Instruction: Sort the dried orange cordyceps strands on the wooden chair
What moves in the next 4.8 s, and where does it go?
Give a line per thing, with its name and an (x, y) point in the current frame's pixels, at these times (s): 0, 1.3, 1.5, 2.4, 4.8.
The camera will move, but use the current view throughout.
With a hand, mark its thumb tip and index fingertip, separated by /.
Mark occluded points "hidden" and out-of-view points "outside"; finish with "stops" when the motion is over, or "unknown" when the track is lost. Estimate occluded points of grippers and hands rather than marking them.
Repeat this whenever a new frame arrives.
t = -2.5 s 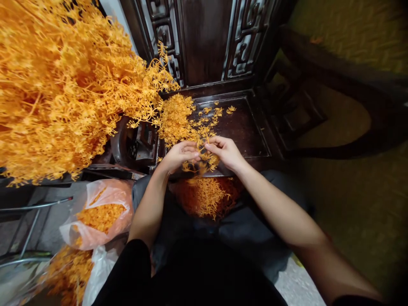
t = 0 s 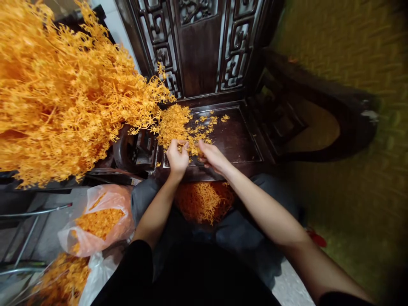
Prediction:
branched orange sprig: (190, 149) (188, 150) (189, 157) (204, 164) (197, 154)
left hand: (188, 143)/(185, 144) (185, 134)/(188, 138) (180, 132)/(185, 134) (199, 183)/(206, 162) (197, 145)/(196, 148)
right hand: (194, 141)/(197, 151) (184, 154)/(193, 164) (191, 156)/(190, 162) (203, 145)/(202, 142) (209, 121)/(194, 130)

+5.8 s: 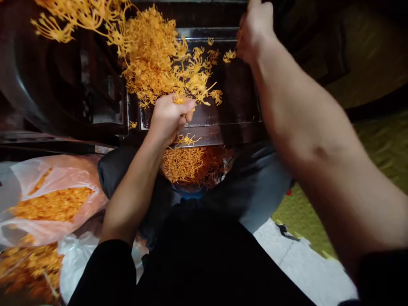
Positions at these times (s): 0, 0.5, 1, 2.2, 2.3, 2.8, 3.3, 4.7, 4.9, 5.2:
branched orange sprig: (189, 92) (176, 81) (171, 87) (175, 93) (175, 93) (176, 91) (173, 91) (177, 90) (177, 90) (179, 93)
left hand: (199, 94)/(191, 101) (187, 86)/(179, 94) (182, 85)/(173, 90) (185, 82)/(175, 91) (185, 79)/(175, 91) (186, 79)/(174, 92) (183, 78)/(172, 91) (186, 76)/(176, 90) (187, 78)/(174, 92) (189, 82)/(176, 93)
right hand: outside/(223, 23) (211, 161)/(211, 161) (203, 165)/(205, 159) (199, 165)/(200, 159) (200, 165)/(201, 160) (204, 165)/(205, 161) (200, 162)/(203, 160) (203, 159)/(203, 155) (208, 178)/(201, 158) (199, 187)/(192, 174)

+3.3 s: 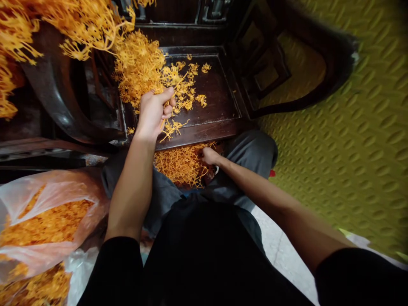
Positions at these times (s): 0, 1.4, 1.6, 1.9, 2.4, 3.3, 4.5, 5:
branched orange sprig: (172, 95) (175, 95) (175, 95) (176, 97) (179, 97) (183, 100) (174, 101) (178, 97)
left hand: (179, 85)/(172, 95) (182, 83)/(174, 95) (183, 85)/(173, 96) (184, 88)/(174, 97) (184, 86)/(176, 100) (188, 92)/(178, 99) (180, 87)/(172, 97) (184, 78)/(176, 95)
right hand: (196, 160)/(198, 158) (199, 157)/(198, 153) (206, 172)/(196, 156) (199, 182)/(191, 172) (205, 175)/(201, 175) (193, 178)/(188, 167) (192, 108)/(188, 102) (195, 89)/(196, 88)

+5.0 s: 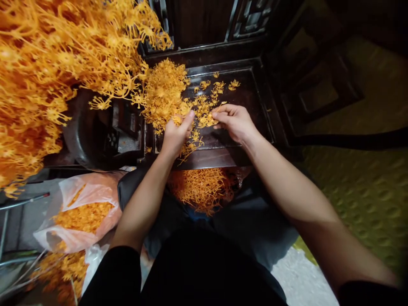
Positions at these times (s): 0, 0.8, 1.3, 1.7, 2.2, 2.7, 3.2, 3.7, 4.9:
branched orange sprig: (189, 128) (201, 125) (191, 129) (200, 124) (193, 129) (203, 138) (204, 136) (196, 146) (200, 126)
left hand: (196, 111)/(188, 125) (217, 121)/(196, 121) (198, 117)/(186, 116) (218, 119)/(194, 120) (204, 117)/(187, 115) (211, 113)/(208, 124) (206, 112)/(202, 126) (207, 126)/(202, 133) (198, 124)/(190, 132)
right hand: (211, 117)/(213, 114) (208, 115)/(217, 118) (229, 106)/(235, 106) (213, 117)/(220, 116) (221, 169)/(216, 163) (205, 116)/(201, 110) (208, 125)/(203, 114) (234, 98)/(236, 97) (206, 128)/(210, 125)

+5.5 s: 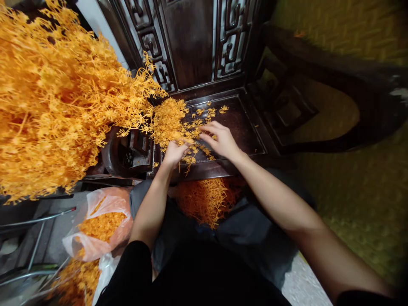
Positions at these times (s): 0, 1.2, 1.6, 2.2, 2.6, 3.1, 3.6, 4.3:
left hand: (194, 141)/(188, 146) (187, 140)/(187, 143) (198, 139)/(192, 135) (194, 143)/(192, 138) (194, 132)/(187, 134) (202, 141)/(195, 141) (191, 141)/(189, 142) (198, 138)/(193, 147)
right hand: (200, 136)/(196, 132) (207, 132)/(208, 134) (207, 132)/(206, 126) (197, 126)/(198, 133) (196, 137)/(198, 134) (197, 129)/(204, 129) (228, 111)/(231, 114) (191, 139)/(193, 112)

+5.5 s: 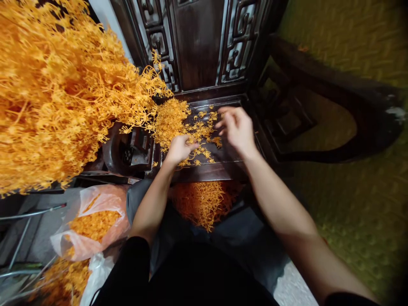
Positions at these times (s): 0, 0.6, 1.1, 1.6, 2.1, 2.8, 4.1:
branched orange sprig: (193, 149) (196, 120) (227, 81) (216, 120) (269, 84) (219, 212) hidden
left hand: (198, 145)/(195, 142) (198, 119)/(195, 113) (231, 61)/(222, 54) (225, 120)/(214, 109) (200, 121)/(200, 123) (220, 150)/(196, 134) (166, 139)/(162, 135)
right hand: (222, 115)/(216, 117) (202, 136)/(205, 128) (194, 129)/(198, 112) (217, 110)/(207, 109) (249, 84)/(235, 91) (198, 210)/(193, 213) (165, 121)/(163, 104)

